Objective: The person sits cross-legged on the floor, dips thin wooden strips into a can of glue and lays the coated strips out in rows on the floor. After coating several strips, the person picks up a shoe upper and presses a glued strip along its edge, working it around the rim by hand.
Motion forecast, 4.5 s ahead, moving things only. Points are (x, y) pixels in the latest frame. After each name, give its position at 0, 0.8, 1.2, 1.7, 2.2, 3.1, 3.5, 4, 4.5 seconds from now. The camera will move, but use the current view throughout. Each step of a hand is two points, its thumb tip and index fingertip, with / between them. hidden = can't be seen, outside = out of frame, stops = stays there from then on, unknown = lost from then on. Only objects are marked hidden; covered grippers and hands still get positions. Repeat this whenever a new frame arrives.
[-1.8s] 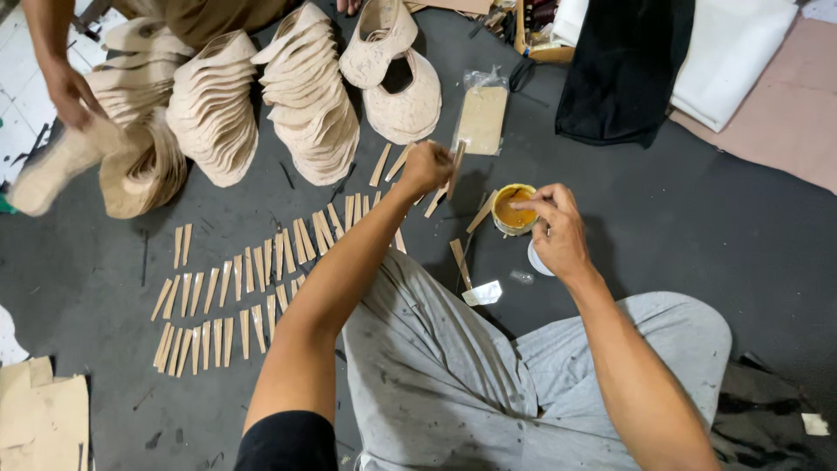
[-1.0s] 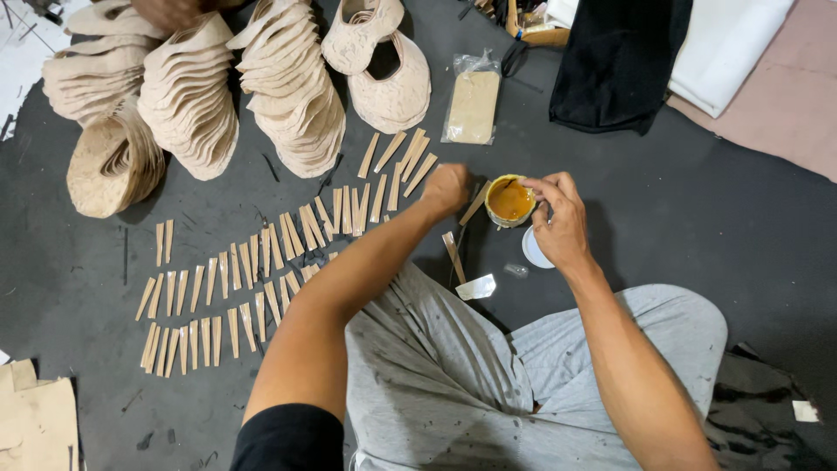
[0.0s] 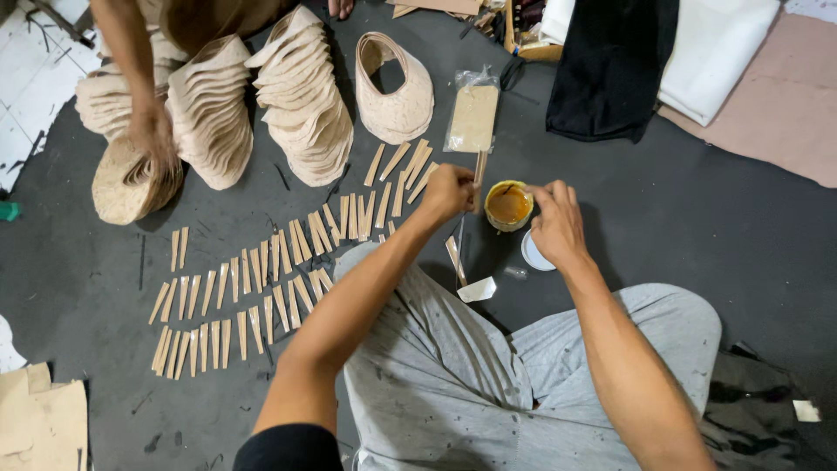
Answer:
thin tan wooden strip: (479, 181) (492, 216) (515, 236) (521, 254) (515, 250) (502, 239) (479, 208) (471, 224) (473, 228)
left hand: (478, 183)/(480, 182) (486, 223)/(488, 204) (508, 243)/(508, 211) (511, 257)/(514, 225) (505, 253)/(510, 228) (493, 241)/(494, 222) (471, 210)/(471, 197) (471, 215)/(468, 211) (489, 258)/(493, 254)
right hand: (543, 218)/(524, 188) (546, 233)/(529, 221) (555, 245)/(529, 211) (557, 253)/(526, 224) (550, 262)/(515, 246) (544, 264)/(510, 258) (543, 265)/(519, 263) (562, 251)/(535, 227) (568, 258)/(544, 232)

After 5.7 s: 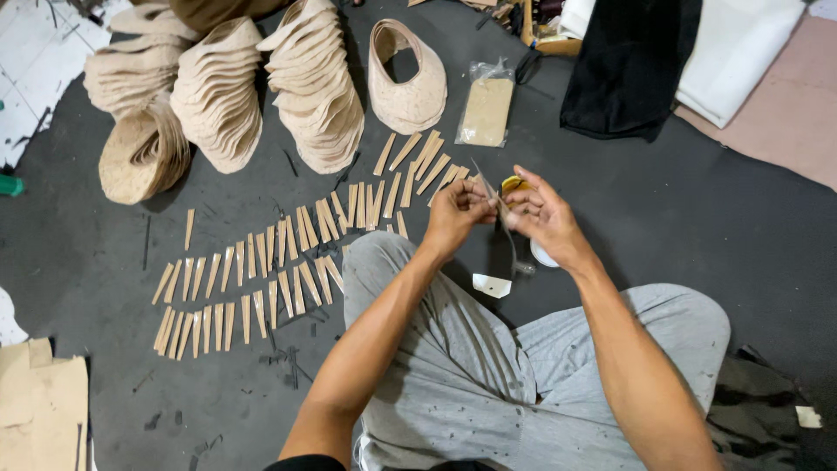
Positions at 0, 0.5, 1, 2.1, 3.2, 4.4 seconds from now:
thin tan wooden strip: (489, 190) (471, 187) (493, 204) (479, 200) (488, 206) (499, 222)
thin reddish-brown cord: (510, 245) (504, 229) hidden (622, 175) stops
left hand: (491, 199)/(486, 196) (463, 184)/(461, 181) (486, 197)/(486, 196) (478, 204)/(471, 176) (482, 213)/(478, 196) (488, 226)/(495, 200)
right hand: (516, 214)/(517, 171) (510, 240)/(506, 198) (540, 223)/(568, 154) (659, 171)/(676, 157) (537, 237)/(523, 225) (532, 244)/(499, 229)

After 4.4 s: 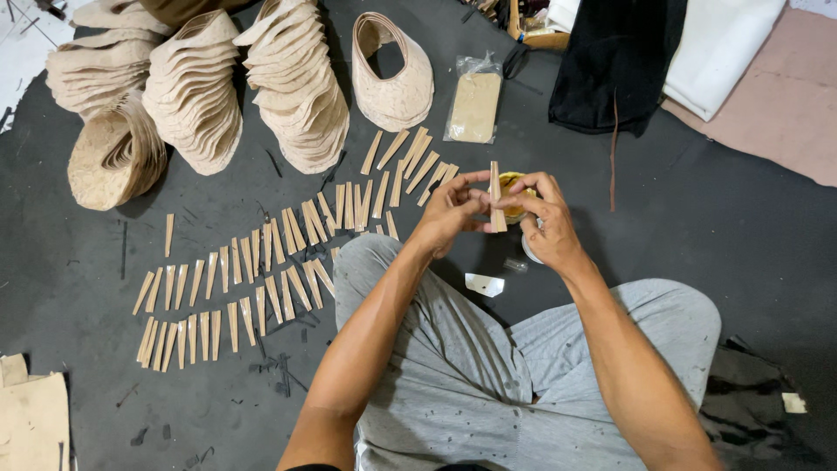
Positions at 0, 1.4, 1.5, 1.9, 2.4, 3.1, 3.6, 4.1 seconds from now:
thin tan wooden strip: (496, 196) (460, 173) (457, 171) (474, 191) (471, 191) (465, 196) stops
left hand: (483, 202)/(489, 176) (457, 177)/(452, 160) (453, 174)/(448, 159) (480, 174)/(475, 174) (470, 186)/(461, 181) (510, 233)/(503, 145) (515, 222)/(506, 142) (518, 222)/(508, 145)
right hand: (529, 217)/(496, 203) (517, 217)/(488, 211) (526, 209)/(497, 196) (560, 199)/(550, 156) (569, 194)/(570, 152) (540, 225)/(544, 174) (534, 240)/(536, 190) (542, 242)/(538, 196)

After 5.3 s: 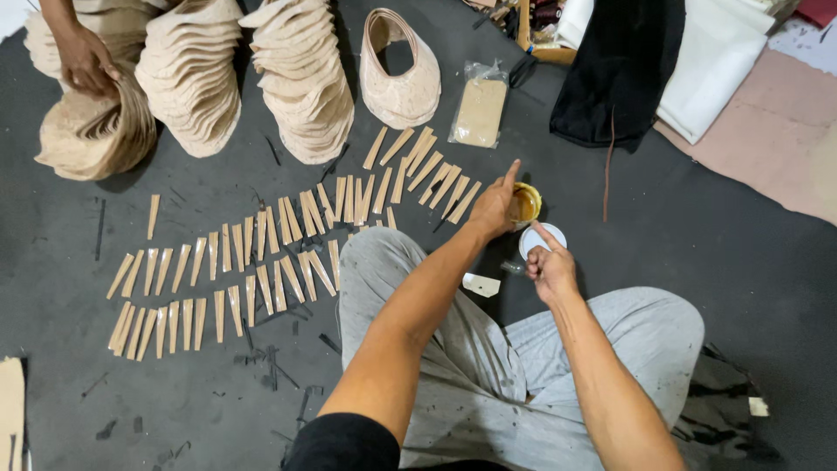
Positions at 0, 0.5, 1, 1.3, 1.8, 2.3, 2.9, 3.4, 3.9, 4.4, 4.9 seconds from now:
round white can lid: (540, 242) (540, 242) (540, 242) (540, 242) (540, 242) (540, 242) (540, 242) (540, 242) (553, 236) (569, 226) (585, 167)
left hand: (517, 229)/(519, 153) (517, 228)/(519, 152) (516, 229)/(523, 153) (514, 229)/(520, 155) (518, 223)/(520, 149) (517, 222)/(511, 141) (522, 221)/(513, 143) (522, 217)/(505, 142) (524, 205)/(496, 136) (506, 189)/(499, 161) (518, 186)/(527, 176)
right hand: (531, 259)/(539, 214) (531, 249)/(546, 214) (539, 242)/(536, 208) (538, 244)/(535, 206) (535, 238)/(530, 209) (532, 233)/(532, 201) (529, 235)/(531, 202) (550, 221)/(556, 187) (529, 238)/(572, 190) (545, 230)/(602, 186) (579, 171)/(618, 124)

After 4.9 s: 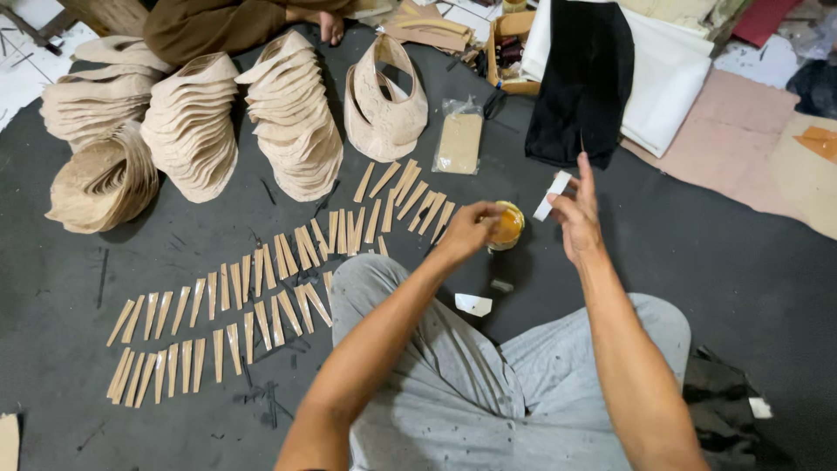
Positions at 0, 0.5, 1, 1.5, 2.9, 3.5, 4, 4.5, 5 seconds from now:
round white can lid: (552, 196) (515, 212) (507, 207) (533, 197) (505, 214) (499, 226) (497, 228) (500, 228) (498, 220)
left hand: (495, 217)/(503, 207) (520, 225)/(513, 208) (511, 238)/(499, 191) (480, 197)/(480, 183) (459, 187)/(461, 180) (462, 189)/(464, 182) (465, 193)/(467, 184) (480, 211)/(481, 202) (534, 271)/(534, 244)
right hand: (550, 200)/(581, 155) (502, 239)/(535, 181) (498, 243)/(537, 175) (516, 219)/(585, 165) (496, 238)/(533, 173) (496, 252)/(516, 185) (497, 254)/(511, 186) (506, 244)/(519, 183) (558, 216)/(567, 181)

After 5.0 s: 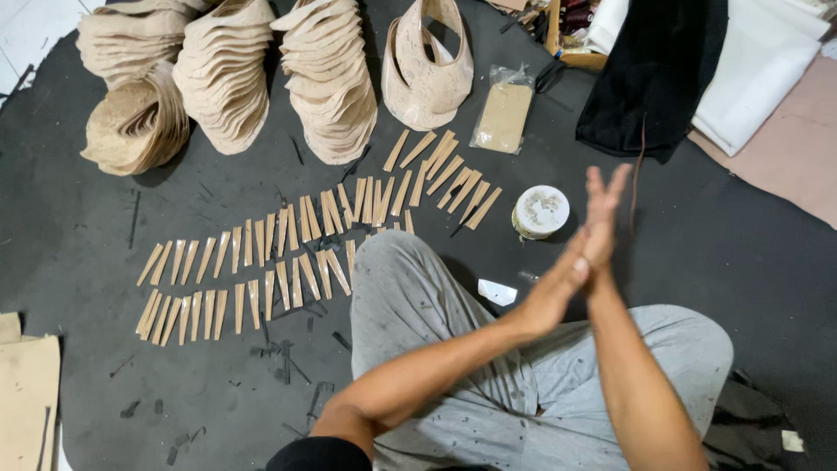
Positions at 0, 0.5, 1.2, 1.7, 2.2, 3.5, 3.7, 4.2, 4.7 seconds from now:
thin tan wooden strip: (177, 260) (177, 260) (177, 260) (177, 260) (177, 260) (177, 260) (177, 260) (177, 260) (171, 226)
left hand: (576, 262)/(579, 233) (522, 202)/(535, 183) (537, 203)/(560, 191) (545, 202)/(575, 188) (556, 236)/(569, 190) (195, 284)/(190, 270) (165, 276)/(166, 266) (158, 270)/(152, 259) (190, 245)/(164, 237)
right hand: (613, 206)/(628, 168) (516, 288)/(539, 246) (506, 279)/(543, 239) (494, 277)/(533, 235) (581, 210)/(578, 171) (289, 273)/(269, 249) (303, 271)/(286, 245) stops

